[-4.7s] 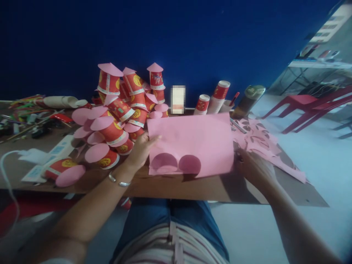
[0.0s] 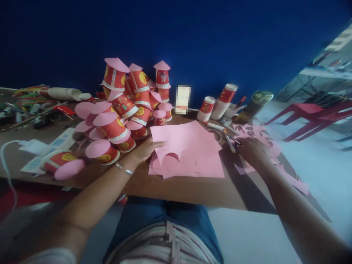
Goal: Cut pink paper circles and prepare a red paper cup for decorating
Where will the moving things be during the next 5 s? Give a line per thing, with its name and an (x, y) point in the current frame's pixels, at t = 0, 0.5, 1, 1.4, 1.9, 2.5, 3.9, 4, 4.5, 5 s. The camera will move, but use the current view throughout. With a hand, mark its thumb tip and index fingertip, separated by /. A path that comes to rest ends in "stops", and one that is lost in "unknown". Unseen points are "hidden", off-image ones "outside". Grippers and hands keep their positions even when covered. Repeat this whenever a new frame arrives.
pink paper sheet with circular cutouts: (186, 145) (187, 146) (189, 146) (188, 146) (188, 145) (187, 142) (186, 130) stops
black-handled scissors: (235, 139) (234, 137) (248, 133) (257, 131) (269, 136) (182, 175) (177, 156) stops
left hand: (169, 144)/(171, 136) (171, 146)/(171, 140) (171, 147)/(171, 140) (171, 146)/(171, 141) (171, 146)/(172, 139) (172, 143)/(172, 135) (172, 141)/(171, 128) (172, 141)/(171, 128) (172, 141)/(171, 132) (171, 142)/(171, 134)
right hand: (240, 144)/(236, 143) (233, 139)/(235, 134) (251, 132)/(244, 131) (245, 135)/(247, 128) (260, 142)/(254, 134) (175, 189)/(171, 184) (172, 161)/(171, 165) stops

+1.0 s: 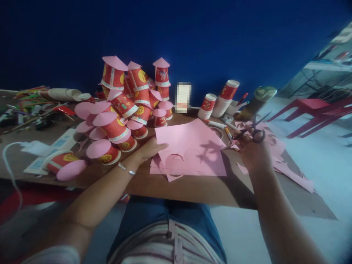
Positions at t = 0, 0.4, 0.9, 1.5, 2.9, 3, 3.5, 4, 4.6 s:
pink paper sheet with circular cutouts: (190, 144) (189, 145) (189, 144) (188, 140) (186, 129) stops
black-handled scissors: (250, 131) (260, 129) (272, 134) (183, 174) (178, 155) (179, 155) (178, 157) stops
left hand: (171, 146)/(172, 139) (171, 145)/(171, 140) (172, 145)/(173, 138) (172, 142)/(172, 134) (173, 140)/(171, 127) (173, 140)/(171, 127) (172, 140)/(172, 131) stops
right hand: (253, 129)/(246, 129) (248, 133)/(249, 126) (263, 140)/(257, 131) (176, 189)/(173, 183) (173, 160)/(172, 164) (172, 160)/(172, 163) (172, 161)/(172, 164) (173, 162)/(171, 163) (174, 163)/(172, 164)

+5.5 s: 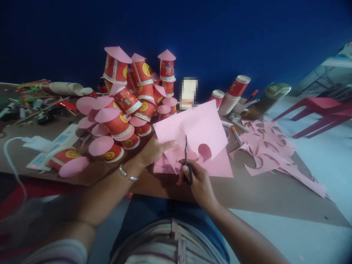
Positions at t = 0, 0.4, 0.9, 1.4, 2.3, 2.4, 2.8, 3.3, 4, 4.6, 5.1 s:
pink paper sheet with circular cutouts: (193, 134) (194, 137) (196, 142) (197, 143) (197, 149) (197, 149) stops
black-handled scissors: (186, 158) (187, 159) (188, 159) (188, 159) (195, 170) (194, 169) (190, 161) (190, 157) stops
left hand: (178, 142)/(177, 131) (178, 143)/(178, 131) (179, 147)/(178, 138) (179, 145)/(179, 139) (177, 140)/(179, 137) (178, 141)/(179, 137) (179, 144)/(182, 139) stops
right hand: (182, 164)/(178, 164) (182, 164)/(179, 163) (183, 164)/(180, 163) (184, 164)/(180, 164) (196, 173)/(186, 175) (194, 173)/(185, 175) (190, 166)/(184, 166) (188, 162)/(187, 174) (186, 162)/(187, 170) stops

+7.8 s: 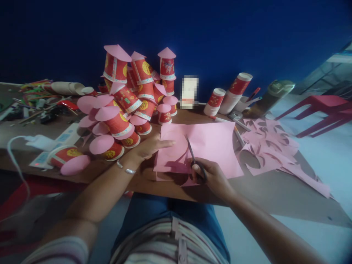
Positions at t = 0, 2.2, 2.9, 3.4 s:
pink paper sheet with circular cutouts: (199, 152) (196, 158) stops
left hand: (178, 144)/(178, 139) (177, 141)/(172, 144) unknown

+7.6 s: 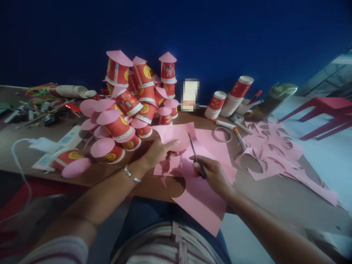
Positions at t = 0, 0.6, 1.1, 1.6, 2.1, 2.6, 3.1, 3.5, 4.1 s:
left hand: (181, 140)/(175, 152) (179, 142)/(171, 150) (179, 145)/(171, 149) (180, 142)/(171, 146) (181, 143)/(170, 143) (182, 144)/(172, 144) (180, 144)/(171, 145) (180, 145)/(174, 144) (181, 145)/(172, 145)

